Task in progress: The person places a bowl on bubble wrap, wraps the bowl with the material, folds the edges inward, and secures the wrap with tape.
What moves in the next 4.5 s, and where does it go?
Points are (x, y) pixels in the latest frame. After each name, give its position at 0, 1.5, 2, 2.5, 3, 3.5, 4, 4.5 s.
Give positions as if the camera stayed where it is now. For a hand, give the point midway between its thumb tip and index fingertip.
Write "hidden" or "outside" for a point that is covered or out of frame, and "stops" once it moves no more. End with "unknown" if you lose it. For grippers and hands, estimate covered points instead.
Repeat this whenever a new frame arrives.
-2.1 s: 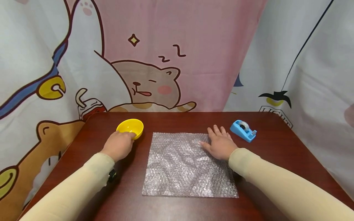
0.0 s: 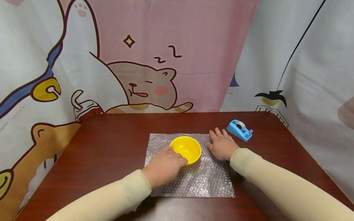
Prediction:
left hand: (185, 166) (187, 170) (187, 170) (187, 170) (187, 170) (188, 171) (186, 162) (172, 153)
right hand: (213, 138) (212, 140) (210, 140) (208, 138) (217, 132) (210, 136) (204, 138) (198, 141)

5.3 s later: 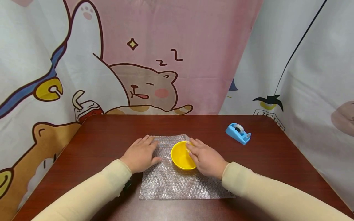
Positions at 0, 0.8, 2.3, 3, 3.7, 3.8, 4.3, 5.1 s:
left hand: (163, 152) (161, 153) (157, 142) (162, 140) (162, 142) (162, 141) (162, 133) (170, 144)
right hand: (191, 151) (186, 155) unknown

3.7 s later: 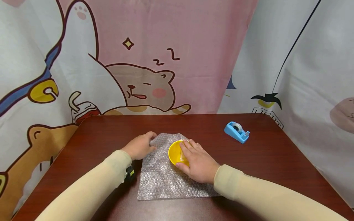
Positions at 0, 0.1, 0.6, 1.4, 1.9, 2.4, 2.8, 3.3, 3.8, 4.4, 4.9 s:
clear bubble wrap sheet: (176, 171) (176, 171) (176, 171) (176, 171) (176, 171) (178, 172) (178, 172) (179, 173) (180, 174) (183, 176) (184, 176)
left hand: (160, 142) (160, 141) (160, 133) (167, 144) (177, 145) (181, 149) (184, 152) (188, 155) (189, 153) (192, 157) (193, 157)

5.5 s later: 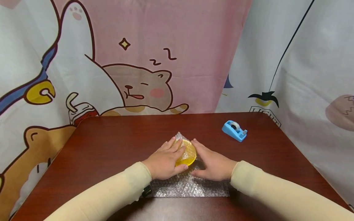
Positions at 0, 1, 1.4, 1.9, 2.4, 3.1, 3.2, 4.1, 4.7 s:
right hand: (195, 157) (207, 169) (212, 175) (216, 180) (217, 178) (214, 175) (214, 174) (214, 168) (211, 167)

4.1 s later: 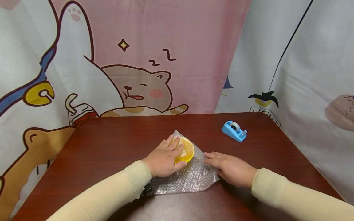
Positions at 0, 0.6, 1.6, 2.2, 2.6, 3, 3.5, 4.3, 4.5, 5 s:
clear bubble wrap sheet: (184, 169) (182, 169) (181, 169) (181, 169) (180, 168) (178, 168) (177, 168) (175, 169) stops
right hand: (214, 169) (211, 168) (200, 162) (196, 158) (191, 152) (190, 150) (187, 147) (185, 141) (184, 140) (181, 142)

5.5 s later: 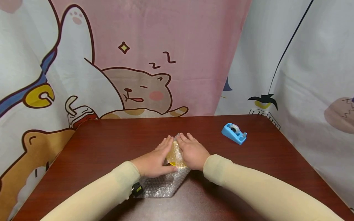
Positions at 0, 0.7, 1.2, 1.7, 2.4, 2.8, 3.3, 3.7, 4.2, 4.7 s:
clear bubble wrap sheet: (174, 170) (170, 169) (169, 169) stops
left hand: (179, 153) (167, 160) (161, 162) (157, 162) (155, 165) (154, 167) (152, 169) (151, 171) (146, 176) (149, 175)

